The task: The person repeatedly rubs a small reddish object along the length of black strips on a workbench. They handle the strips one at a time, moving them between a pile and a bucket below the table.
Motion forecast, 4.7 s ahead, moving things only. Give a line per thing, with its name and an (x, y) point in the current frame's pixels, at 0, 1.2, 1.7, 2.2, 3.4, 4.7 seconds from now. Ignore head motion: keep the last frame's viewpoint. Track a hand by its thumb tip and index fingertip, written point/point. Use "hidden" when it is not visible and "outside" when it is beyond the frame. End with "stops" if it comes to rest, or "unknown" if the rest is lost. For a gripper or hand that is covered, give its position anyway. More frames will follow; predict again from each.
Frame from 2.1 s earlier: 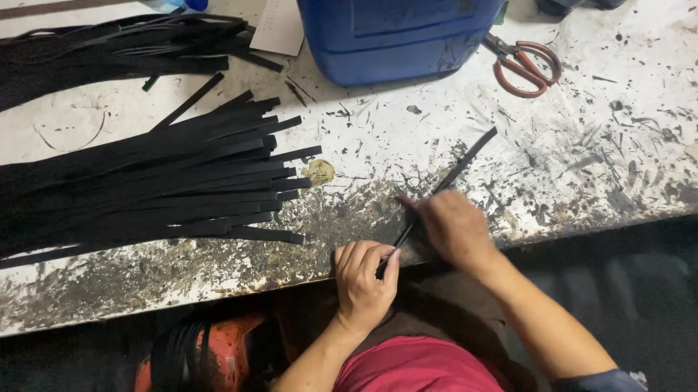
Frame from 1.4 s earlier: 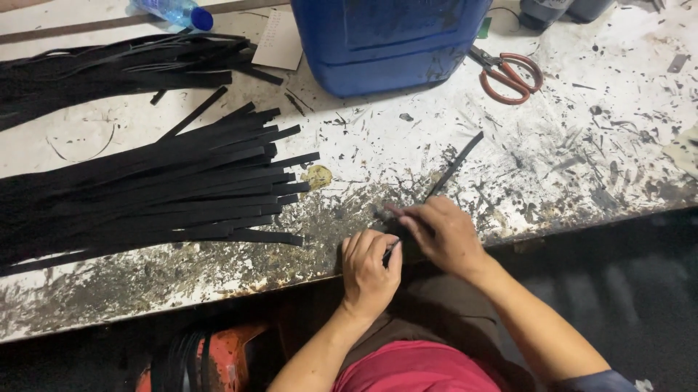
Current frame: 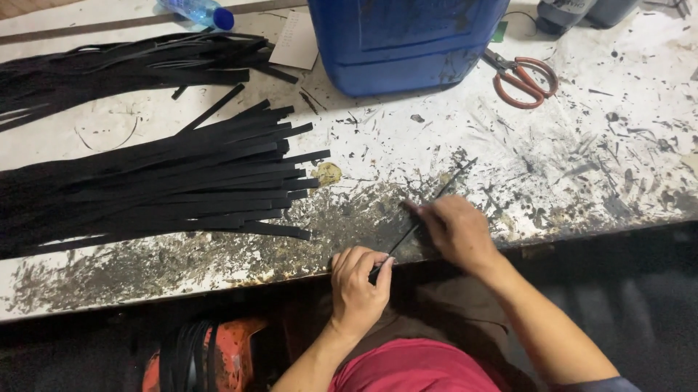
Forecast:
small reddish stick: (417, 209) (400, 222) (385, 237) (392, 236) (396, 238) (436, 212)
long black strip: (395, 246) (395, 248) (379, 268) (389, 259) (400, 259) (412, 249)
left hand: (389, 260)/(385, 263) (389, 261)/(386, 263) (386, 263)/(384, 265) (393, 254)/(393, 254) (398, 253)/(400, 255) (403, 261)/(402, 261)
right hand: (421, 213)/(428, 217) (409, 224)/(426, 235) (394, 240)/(410, 249) (400, 242)/(408, 244) (404, 244)/(416, 250) (440, 215)/(451, 223)

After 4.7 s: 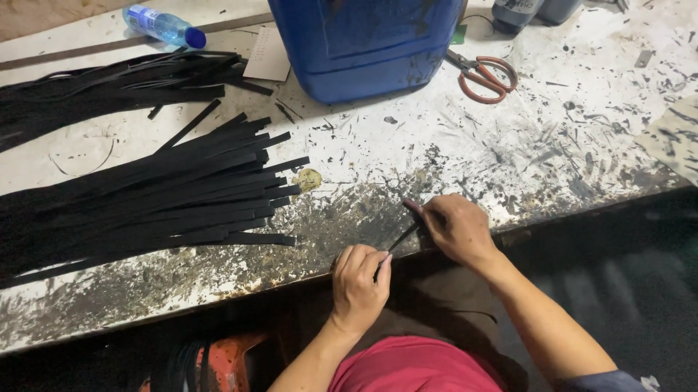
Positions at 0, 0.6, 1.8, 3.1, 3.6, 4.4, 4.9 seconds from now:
small reddish stick: (416, 208) (403, 214) (391, 233) (438, 200) (399, 229) (401, 226) (407, 221)
long black strip: (395, 244) (394, 245) (389, 263) (413, 238) (398, 258) stops
left hand: (387, 256)/(386, 257) (386, 257)/(383, 259) (389, 261)/(389, 263) (410, 249)/(405, 249) (405, 251)/(404, 253) stops
right hand: (420, 210)/(431, 217) (410, 218)/(423, 225) (400, 237)/(410, 249) (439, 204)/(441, 204) (407, 237)/(411, 236) (407, 234)/(409, 234) (411, 224)/(424, 236)

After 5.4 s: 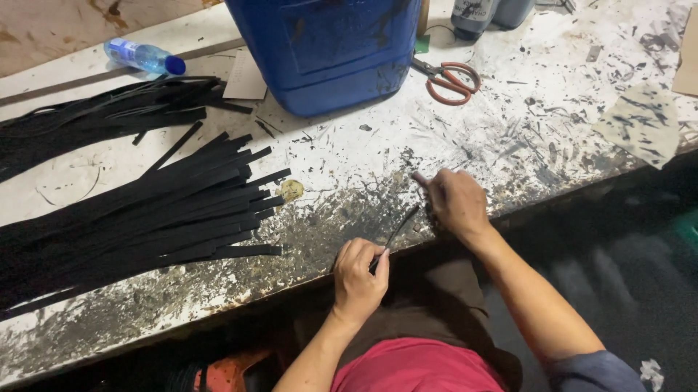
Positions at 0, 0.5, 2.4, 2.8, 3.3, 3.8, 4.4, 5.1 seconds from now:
small reddish stick: (422, 181) (449, 152) stops
long black strip: (393, 237) (384, 257) outside outside outside outside hidden hidden
left hand: (385, 251)/(381, 255) (380, 271)/(374, 274) outside outside outside outside outside outside
right hand: (419, 181)/(442, 196) (404, 227)/(401, 226) (427, 190)/(430, 193) (223, 374)/(216, 384) (234, 364)/(217, 361) (234, 362)/(233, 356) (252, 351)/(247, 345) (258, 339)/(248, 333)

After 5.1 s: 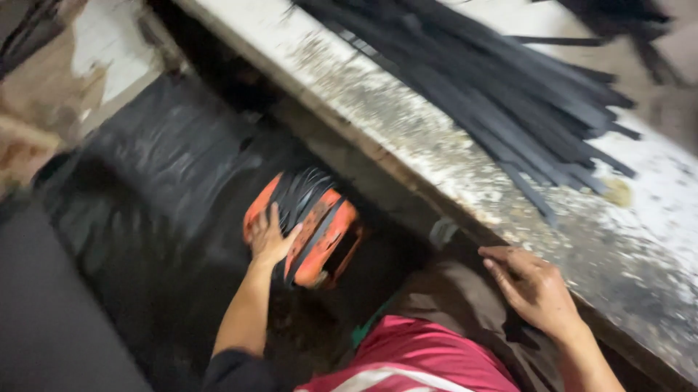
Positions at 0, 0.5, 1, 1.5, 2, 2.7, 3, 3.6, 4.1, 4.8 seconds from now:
long black strip: hidden hidden hidden (549, 96) (584, 258) (594, 255) (600, 254) (609, 260) (611, 263) (605, 262)
left hand: (300, 225)/(273, 204) (407, 156)/(404, 133) (505, 86)/(508, 74) (545, 100)/(535, 98) (653, 321)/(651, 318) (678, 326)/(671, 324) (682, 325)/(675, 324) (685, 328)/(680, 328) stops
right hand: (488, 267)/(482, 253) outside outside outside outside outside outside outside outside outside

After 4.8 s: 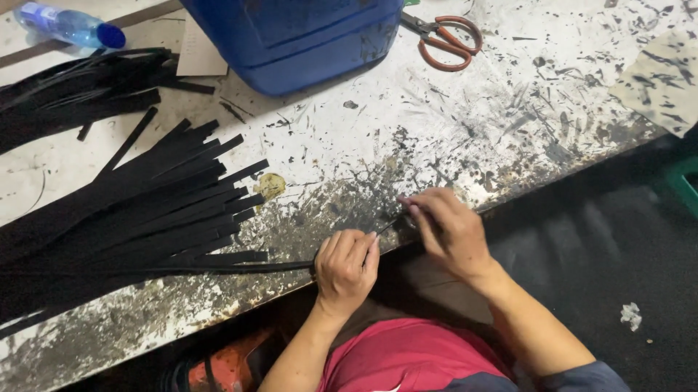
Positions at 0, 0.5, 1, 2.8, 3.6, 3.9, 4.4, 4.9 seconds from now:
small reddish stick: (407, 203) (418, 191) (374, 230) hidden hidden hidden (382, 206) (408, 179)
long black strip: (289, 266) (292, 274) (297, 273) hidden hidden hidden (247, 279) (271, 248)
left hand: (374, 238)/(373, 240) (371, 244)/(370, 243) (373, 242)/(373, 243) outside outside outside (165, 359)/(151, 361) (342, 249)/(338, 238)
right hand: (413, 204)/(407, 197) (414, 204)/(409, 198) (392, 225)/(387, 220) unknown

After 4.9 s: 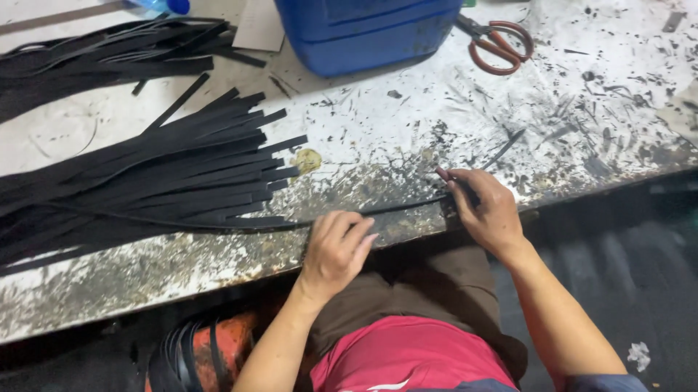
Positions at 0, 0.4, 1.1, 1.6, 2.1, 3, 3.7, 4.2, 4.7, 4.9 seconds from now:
small reddish stick: (446, 176) (477, 162) (456, 174) (440, 179) (432, 181) (437, 185) (452, 166) (464, 160) (436, 178) (405, 196)
long black strip: (305, 223) (328, 201) (342, 238) (329, 249) (324, 252) (324, 262) stops
left hand: (373, 234)/(370, 223) (372, 215)/(370, 204) (394, 224)/(392, 220) (380, 233)/(378, 230) stops
right hand: (451, 183)/(447, 174) (482, 169)/(479, 160) (455, 186)/(450, 175) (442, 191)/(439, 178) (430, 193)/(426, 184) (435, 196)/(430, 189) (452, 180)/(445, 173) (461, 175)/(459, 167) (439, 189)/(430, 178) (412, 202)/(405, 194)

